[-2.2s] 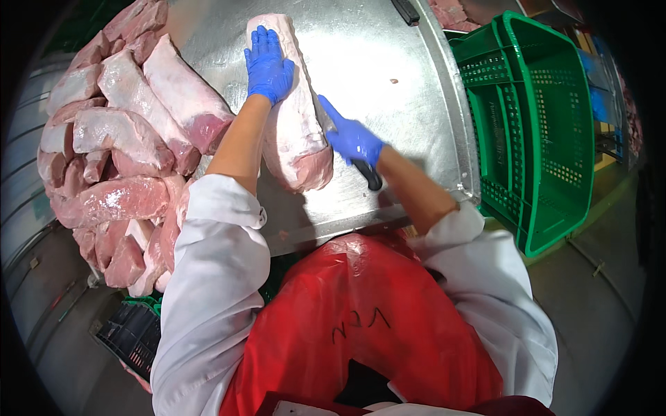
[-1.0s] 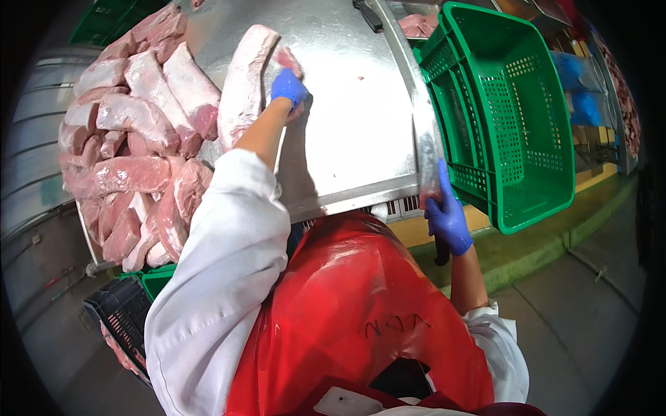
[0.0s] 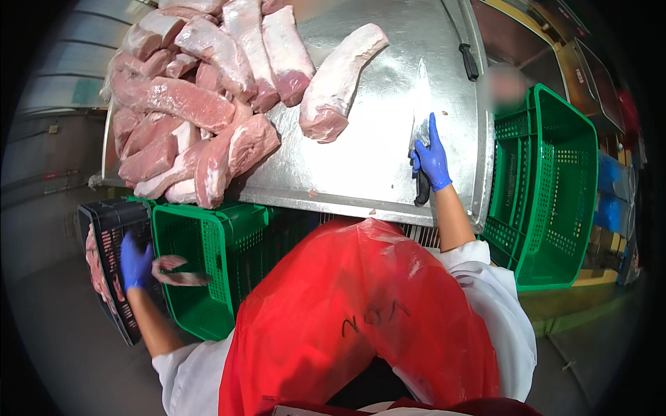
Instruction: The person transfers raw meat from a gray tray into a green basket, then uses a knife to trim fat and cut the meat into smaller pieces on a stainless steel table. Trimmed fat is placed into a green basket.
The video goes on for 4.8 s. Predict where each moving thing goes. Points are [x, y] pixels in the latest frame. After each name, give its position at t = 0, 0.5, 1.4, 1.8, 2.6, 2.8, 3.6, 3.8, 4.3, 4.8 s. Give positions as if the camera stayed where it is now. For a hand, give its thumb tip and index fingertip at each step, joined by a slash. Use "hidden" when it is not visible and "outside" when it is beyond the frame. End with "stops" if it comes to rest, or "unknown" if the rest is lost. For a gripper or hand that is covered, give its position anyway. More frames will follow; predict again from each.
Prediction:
large black-handled knife: [421, 130] [464, 172] [450, 107] [435, 155] [479, 155] [493, 110] [414, 130] [408, 142] [380, 145] [350, 155]
fat-covered pork loin: [337, 78] [380, 93] [376, 106] [377, 114] [379, 122] [373, 118] [372, 117] [374, 112] [378, 113] [372, 117]
strip of white fat: hidden hidden hidden hidden hidden hidden [385, 90] [380, 91] [375, 88] [360, 89]
left hand: [149, 245]/[135, 229] [363, 110]/[381, 82] [387, 113]/[383, 101] [386, 110]/[386, 99] [412, 114]/[401, 103] [437, 128]/[425, 118] [414, 89]/[409, 96] [409, 82]/[404, 86] [406, 58]/[406, 62] [392, 40]/[390, 44]
right hand: [415, 143]/[431, 115] [450, 190]/[476, 169] [445, 121]/[464, 97] [431, 166]/[448, 139] [465, 166]/[493, 147] [483, 114]/[509, 100] [418, 146]/[424, 113] [409, 156]/[414, 122] [380, 155]/[385, 122] [351, 170]/[359, 139]

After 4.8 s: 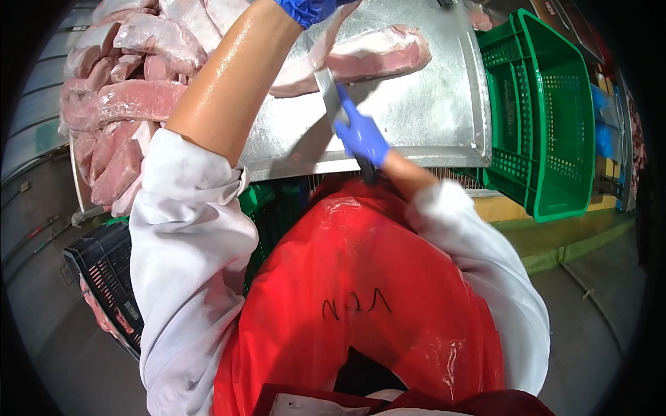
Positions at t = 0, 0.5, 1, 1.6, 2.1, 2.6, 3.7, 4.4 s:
large black-handled knife: [333, 104] [298, 91] [304, 132] [417, 67] [449, 148] [396, 54] [342, 93] [302, 115]
fat-covered pork loin: [349, 60] [346, 62] [372, 64] [350, 65] [358, 66] [368, 65] [351, 69] [334, 75]
strip of white fat: [328, 36] [293, 41] [450, 15] [551, 149] stops
thin strip of fat trimming: hidden hidden hidden hidden hidden hidden [342, 30] [264, 36]
right hand: [338, 121]/[340, 85] [298, 109]/[303, 76] [304, 126]/[294, 88] [415, 80]/[425, 49] [444, 151]/[456, 119] [394, 68]/[407, 40] [346, 105]/[351, 71] [315, 140]/[309, 103]

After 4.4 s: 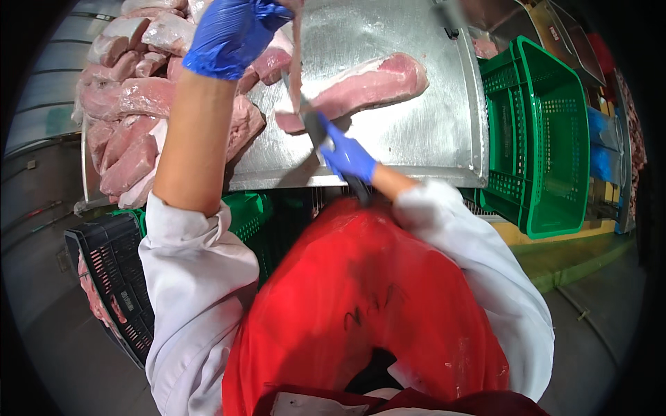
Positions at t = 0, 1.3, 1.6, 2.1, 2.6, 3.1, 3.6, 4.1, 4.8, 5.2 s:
large black-handled knife: [315, 129] [413, 94] [437, 148] [384, 73] [403, 128] [397, 138] [335, 123] [304, 182] [400, 141] [454, 166]
fat-covered pork loin: [354, 92] [375, 104] [376, 112] [370, 118] [367, 115] [371, 111] [369, 105] [355, 112] [354, 108] [427, 6]
long strip of meat trimming: hidden hidden hidden hidden [357, 88] [356, 86] [335, 76] [137, 206] [202, 254] [202, 254]
left hand: outside [340, 134]/[339, 125] [352, 107]/[342, 104] [368, 74]/[364, 82] [368, 63]/[362, 69] [362, 55]/[359, 58] [326, 33]/[327, 34] [75, 283]/[72, 262] [340, 121]/[323, 104] [436, 26]/[414, 2]
right hand: [325, 153]/[323, 118] [415, 104]/[413, 75] [444, 168]/[445, 129] [388, 86]/[388, 64] [404, 124]/[394, 92] [402, 143]/[391, 111] [364, 146]/[347, 117] [350, 184]/[317, 163] [418, 159]/[402, 124] [459, 189]/[466, 154]

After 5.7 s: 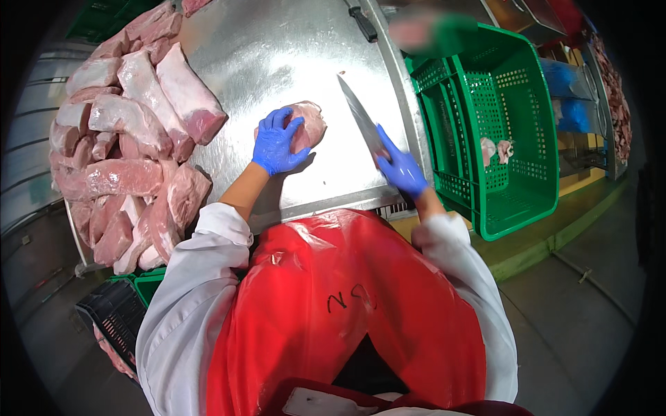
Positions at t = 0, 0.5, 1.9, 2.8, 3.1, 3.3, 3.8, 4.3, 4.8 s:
large black-handled knife: [370, 135] [296, 100] [369, 147] [404, 150] [357, 132] [342, 127] [372, 143] [372, 116] [404, 151]
fat-covered pork loin: [187, 198] [187, 198] [187, 198] [187, 198] [187, 198] [187, 198] [195, 220] [245, 159] [250, 146]
thick end chunk of pork: [297, 127] [291, 128] [237, 141] hidden hidden hidden hidden hidden hidden
left hand: [305, 148]/[304, 120] [303, 142]/[303, 124] [251, 136]/[227, 115] [216, 183]/[215, 189] [162, 318]/[159, 322] [167, 250]/[147, 242] [224, 201]/[220, 190] [254, 169]/[237, 139] [233, 187]/[216, 150]
right hand: [379, 158]/[381, 127] [320, 114]/[302, 94] [384, 175]/[383, 142] [404, 179]/[416, 146] [366, 160]/[369, 124] [350, 155]/[351, 118] [374, 172]/[384, 136] [371, 150]/[386, 111] [400, 180]/[417, 147]

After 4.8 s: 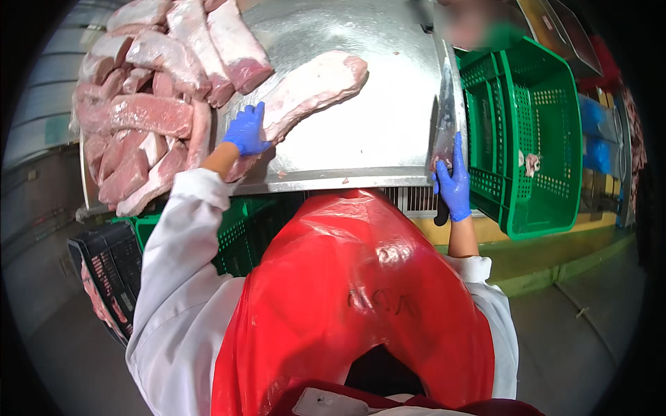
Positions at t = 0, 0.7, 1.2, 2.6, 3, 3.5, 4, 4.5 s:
large black-handled knife: [445, 135] [410, 90] [368, 32] [354, 65] [345, 94] [408, 162] [439, 134] [414, 101]
fat-covered pork loin: [291, 104] [306, 79] [317, 66] [320, 69] [317, 77] [314, 62] [305, 37] [305, 37]
long strip of meat trimming: hidden hidden hidden hidden hidden [344, 38] [345, 22] [330, 152]
left hand: [265, 142]/[255, 103] [339, 29]/[332, 14] [335, 30]/[336, 8] [324, 75]/[329, 48] [324, 59]/[322, 34] [332, 49]/[316, 21] [356, 50]/[347, 28] [319, 156]/[321, 135]
right hand: [437, 163]/[457, 135] [402, 107]/[414, 93] [365, 40]/[380, 19] [346, 66]/[356, 42] [339, 95]/[346, 67] [410, 190]/[420, 151] [437, 152]/[456, 119] [415, 117]/[423, 86]

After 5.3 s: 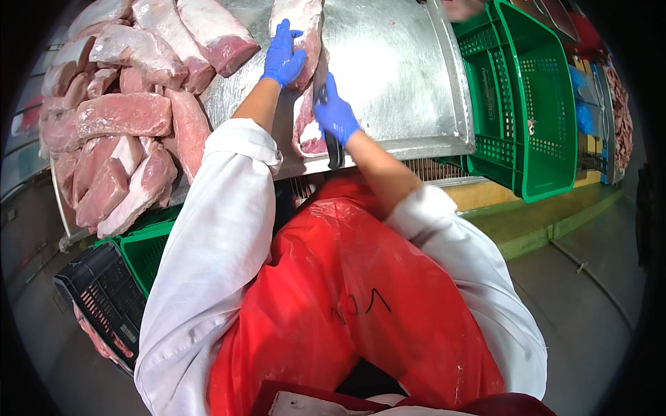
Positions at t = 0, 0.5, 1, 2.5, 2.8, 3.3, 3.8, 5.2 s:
large black-handled knife: [324, 94] [383, 169] [430, 99] [466, 120] [468, 104] [418, 68] [410, 79] [309, 68]
fat-covered pork loin: [297, 31] [295, 21] [296, 3] [354, 27] [360, 36] [372, 26] [374, 26] [300, 9]
long strip of meat trimming: [304, 127] [304, 127] [245, 157] hidden hidden hidden hidden hidden
left hand: [302, 51]/[294, 25] [284, 50]/[280, 35] [198, 157]/[201, 153] [366, 69]/[372, 40] [399, 74]/[398, 72] [393, 40]/[393, 37] [397, 16]/[394, 14] [460, 9]/[454, 11]
right hand: [320, 111]/[334, 78] [394, 187]/[388, 146] [426, 108]/[434, 69] [459, 146]/[480, 119] [464, 126]/[481, 100] [425, 92]/[426, 61] [412, 91]/[412, 56] [303, 86]/[314, 64]

